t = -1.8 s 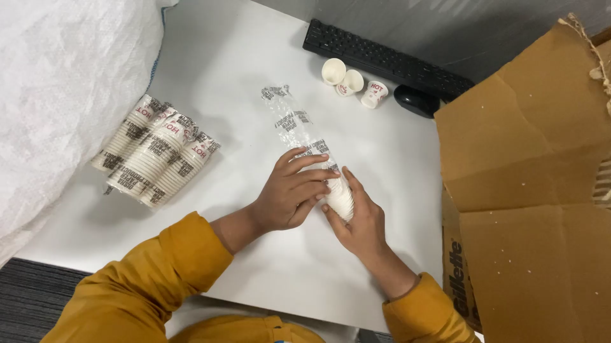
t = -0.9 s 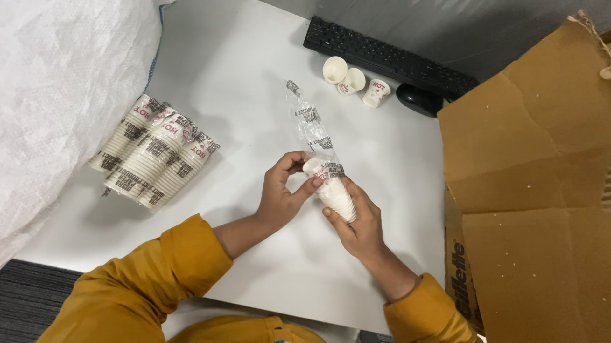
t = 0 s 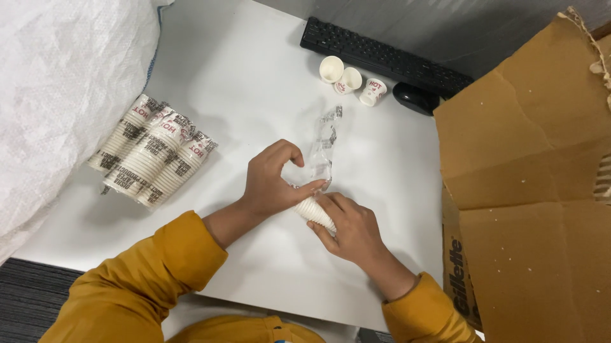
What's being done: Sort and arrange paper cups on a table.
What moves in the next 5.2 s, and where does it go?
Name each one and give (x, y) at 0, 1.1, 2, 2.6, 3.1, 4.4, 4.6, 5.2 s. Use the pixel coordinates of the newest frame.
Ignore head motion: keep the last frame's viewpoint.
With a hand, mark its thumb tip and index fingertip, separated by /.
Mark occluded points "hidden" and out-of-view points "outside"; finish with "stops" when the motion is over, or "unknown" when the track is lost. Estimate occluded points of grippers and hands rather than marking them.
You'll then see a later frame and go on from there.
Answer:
tall stack of paper cups: (313, 208) (327, 190) (328, 190) (320, 194) (318, 196) (321, 202) (313, 200) (314, 210)
clear printed plastic sleeve: (325, 150) (302, 136) (294, 142) (281, 152) (294, 150) (302, 161) (295, 170) (303, 192)
left hand: (320, 182)/(297, 166) (295, 166)/(291, 165) (296, 176)/(294, 175) (316, 191)/(319, 160) (323, 201)/(327, 179) (319, 223)/(330, 178) (300, 177)/(315, 156) (325, 243)/(342, 221)
right hand: (310, 222)/(317, 194) (323, 203)/(338, 172) (322, 205)/(340, 180) (317, 214)/(336, 187) (318, 219)/(339, 184) (325, 223)/(344, 211) (324, 218)/(341, 211) (315, 233)/(335, 211)

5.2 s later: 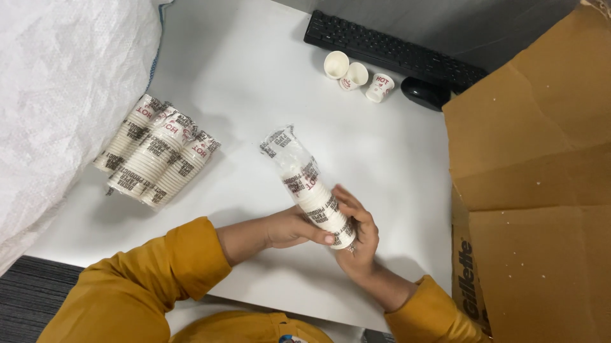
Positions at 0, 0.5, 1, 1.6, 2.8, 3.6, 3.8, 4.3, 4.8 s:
tall stack of paper cups: (319, 206) (321, 196) (326, 183) (344, 189) (323, 193) (339, 181) (337, 191) (338, 203) (284, 208)
clear printed plastic sleeve: (308, 188) (318, 186) (327, 186) (344, 192) (322, 191) (339, 180) (338, 190) (338, 202) (284, 208)
left hand: (331, 240)/(348, 217) (321, 193)/(332, 164) (347, 226)/(352, 209) (334, 203)/(345, 188) (320, 201)/(331, 190) (321, 211)/(336, 188) (312, 209)/(325, 195) (308, 215)/(320, 193) (260, 212)/(275, 195)
right hand: (320, 230)/(340, 207) (338, 215)/(358, 215) (349, 209)/(367, 223) (339, 210)/(365, 217) (342, 218)/(367, 218) (338, 230)/(347, 217) (357, 224)/(387, 204) (360, 206)/(378, 178) (308, 210)/(317, 179)

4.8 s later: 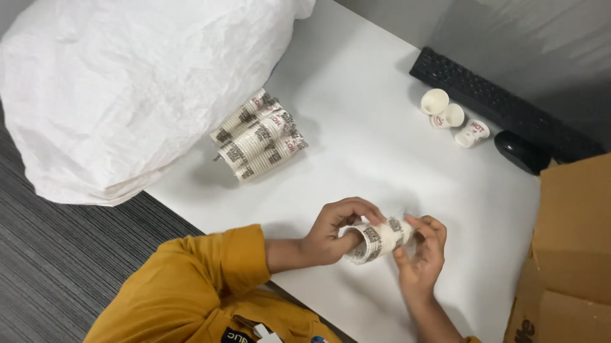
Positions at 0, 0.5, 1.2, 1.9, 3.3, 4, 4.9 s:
tall stack of paper cups: (378, 238) (301, 184) (220, 111) (217, 97) stops
clear printed plastic sleeve: (378, 238) (303, 184) (222, 110) (218, 97) stops
white paper cup with red print: (472, 134) (472, 134) (472, 134) (472, 134) (472, 134) (472, 134) (448, 157)
white paper cup with red print: (449, 117) (449, 117) (449, 117) (449, 117) (449, 117) (449, 117) (441, 160)
short stack of paper cups: (434, 102) (434, 102) (434, 102) (434, 102) (434, 102) (434, 102) (423, 145)
left hand: (353, 234)/(374, 224) (227, 181)/(271, 162) (199, 136)/(183, 113) (260, 160)/(203, 111) (262, 140)/(212, 107) (404, 137)/(394, 102) (449, 168)/(444, 134)
right hand: (396, 247)/(411, 219) (329, 198)/(344, 169) (245, 102)/(241, 72) (272, 160)/(274, 108) (262, 150)/(289, 104) (500, 155)/(535, 152) (441, 180)/(478, 150)

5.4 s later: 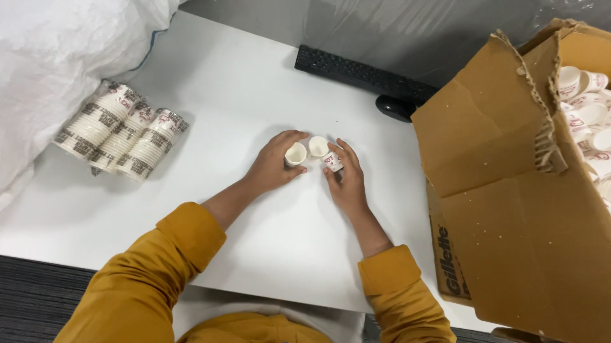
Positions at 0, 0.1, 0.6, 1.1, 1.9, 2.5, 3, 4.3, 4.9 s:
white paper cup with red print: (333, 160) (331, 161) (344, 166) (315, 187) (309, 184) (301, 183) (297, 192) (284, 189) hidden
white paper cup with red print: (318, 148) (316, 148) (311, 152) (311, 152) (311, 152) (311, 152) (311, 152) (299, 179) (302, 182)
short stack of paper cups: (295, 154) (296, 155) (290, 142) (268, 125) stops
left hand: (305, 170)/(304, 134) (303, 173)/(307, 137) (295, 161)/(294, 121) (300, 192)/(301, 169) (293, 184)/(293, 168) (282, 175)/(295, 162) (288, 198)/(299, 179) (285, 175)/(287, 159) (287, 183)/(295, 174)
right hand: (326, 169)/(329, 146) (324, 170)/(324, 146) (334, 168)/(351, 148) (309, 193)/(321, 167) (307, 189)/(318, 167) (302, 193)/(308, 172) (293, 207)/(303, 183) (307, 192)/(310, 184) (307, 185)/(318, 158)

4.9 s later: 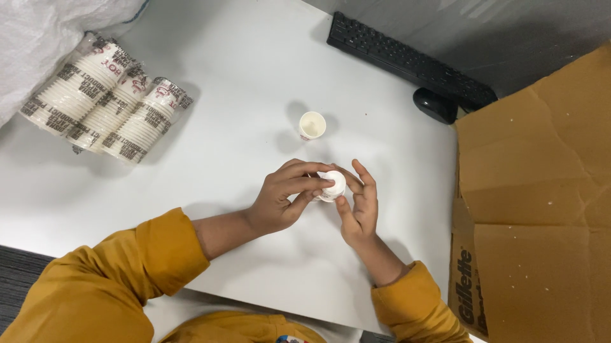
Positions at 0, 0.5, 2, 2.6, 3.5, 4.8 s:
white paper cup with red print: (330, 186) (328, 183) (318, 194) stops
short stack of paper cups: (311, 126) (311, 126) (311, 126) (336, 165) (289, 121) (270, 127)
white paper cup with red print: hidden hidden hidden hidden (362, 175) (325, 195)
left hand: (319, 191)/(330, 183) (322, 190)/(325, 177) (319, 193)/(312, 176) (323, 172)/(331, 167) (291, 135)/(279, 112) (316, 192)/(309, 192)
right hand: (339, 194)/(354, 164) (339, 190)/(340, 170) (332, 195)/(326, 183) (347, 184)/(352, 158) (383, 179)/(373, 161) (325, 208)/(337, 188)

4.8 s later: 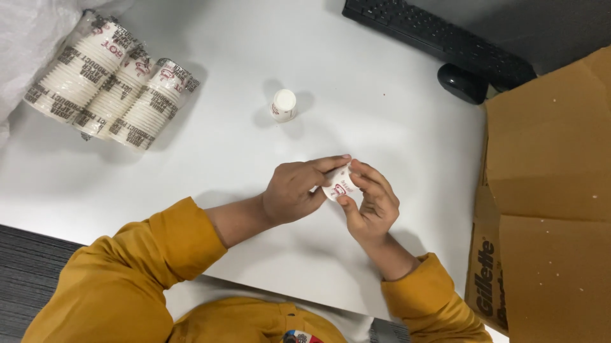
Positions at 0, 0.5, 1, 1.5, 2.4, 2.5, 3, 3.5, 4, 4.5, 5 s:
short stack of paper cups: (283, 105) (283, 105) (283, 105) (283, 105) (287, 107) (293, 111) (344, 150) (303, 120) stops
white paper cup with red print: (340, 182) (342, 179) (334, 182) (331, 184) (328, 188) stops
white paper cup with red print: hidden hidden hidden hidden hidden hidden hidden (379, 153) (368, 156) (357, 163) (352, 163)
left hand: (330, 179)/(323, 179) (327, 183)/(343, 164) (325, 190)/(334, 177) (322, 194)/(328, 181) (293, 127)/(287, 85) (300, 130)/(297, 92) (336, 167)/(346, 139) (305, 136)/(300, 110) (336, 175)/(344, 144) (342, 184)/(345, 171) (334, 177)/(348, 153)
right hand: (339, 196)/(353, 175) (343, 187)/(350, 168) (340, 189)/(343, 178) (338, 189)/(334, 176) (352, 180)/(356, 167) (354, 185)/(355, 164) (353, 198)/(341, 154) (375, 175)/(382, 161) (364, 175)/(375, 152) (352, 176)/(371, 152) (360, 173)/(372, 152)

